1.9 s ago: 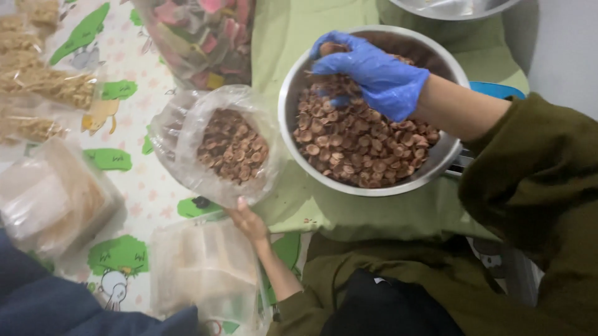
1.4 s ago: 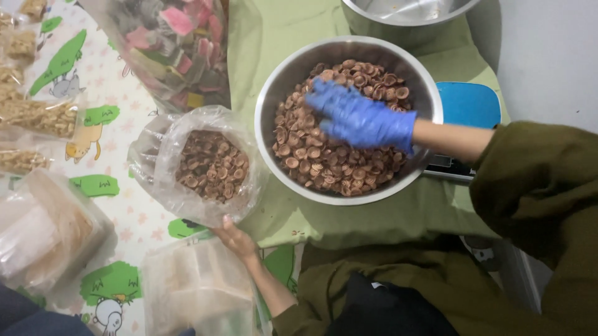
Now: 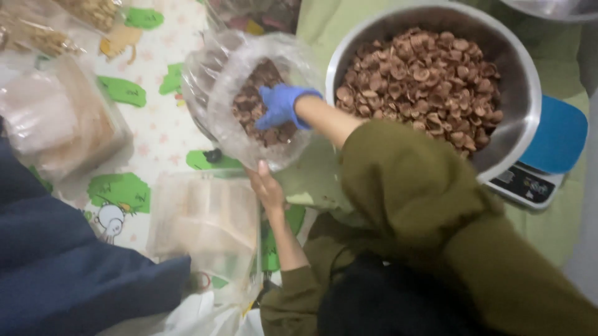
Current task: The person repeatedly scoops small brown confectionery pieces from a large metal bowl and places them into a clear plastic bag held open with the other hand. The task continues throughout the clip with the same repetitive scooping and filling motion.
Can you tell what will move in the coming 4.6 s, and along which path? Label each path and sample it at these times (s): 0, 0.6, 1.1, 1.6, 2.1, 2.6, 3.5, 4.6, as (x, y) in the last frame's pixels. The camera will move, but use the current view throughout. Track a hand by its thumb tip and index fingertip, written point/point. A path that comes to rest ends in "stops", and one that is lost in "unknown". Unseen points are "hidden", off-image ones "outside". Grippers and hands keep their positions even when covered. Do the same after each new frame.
handful of brown snack pieces: hidden hidden (266, 108) (292, 112) (417, 51) hidden hidden hidden
left hand: (259, 163)/(245, 153) (260, 163)/(239, 156) (258, 164)/(237, 159) (256, 163)/(239, 155) (260, 167)/(239, 157) (258, 161)/(245, 160) (258, 170)/(233, 160) (257, 164)/(233, 155)
right hand: (257, 128)/(260, 92) (275, 133)/(258, 119) (253, 104)/(250, 90) (264, 108)/(255, 86) (397, 75)/(391, 57) (336, 117)/(326, 97) (235, 118)/(237, 111) (262, 150)/(241, 120)

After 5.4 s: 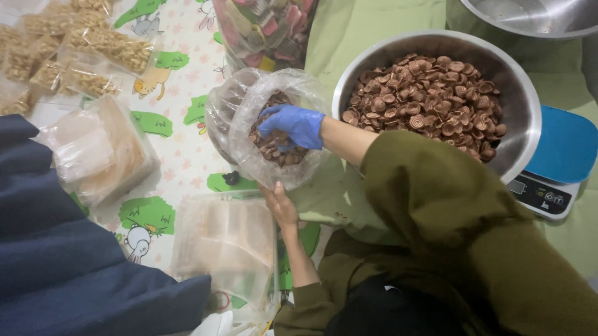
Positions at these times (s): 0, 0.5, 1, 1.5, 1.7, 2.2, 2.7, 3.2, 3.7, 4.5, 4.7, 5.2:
handful of brown snack pieces: (278, 138) (370, 84) hidden hidden hidden hidden hidden hidden hidden hidden hidden hidden
handful of brown snack pieces: hidden hidden hidden hidden hidden hidden hidden (277, 139) (274, 136) (423, 62) (447, 86) hidden
right hand: (259, 136)/(256, 120) (344, 83)/(346, 76) (418, 116)/(399, 92) (428, 112)/(422, 82) (365, 116)/(353, 93) (263, 157)/(246, 135) (285, 164)/(267, 145) (290, 159)/(274, 140) (259, 140)/(252, 124) (413, 85)/(404, 70) (432, 99)/(414, 77) (319, 143)/(306, 129)

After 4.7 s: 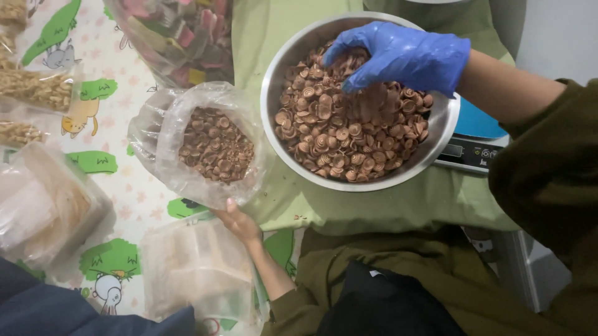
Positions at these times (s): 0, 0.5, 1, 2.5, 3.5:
left hand: (228, 200)/(201, 200) (226, 201)/(213, 198) (226, 193)/(211, 198) (230, 189)/(211, 184) (227, 194)/(209, 187)
right hand: (345, 87)/(326, 67) (247, 155)/(231, 143) (215, 179)/(196, 161) (222, 164)/(205, 131) (213, 149)/(218, 154)

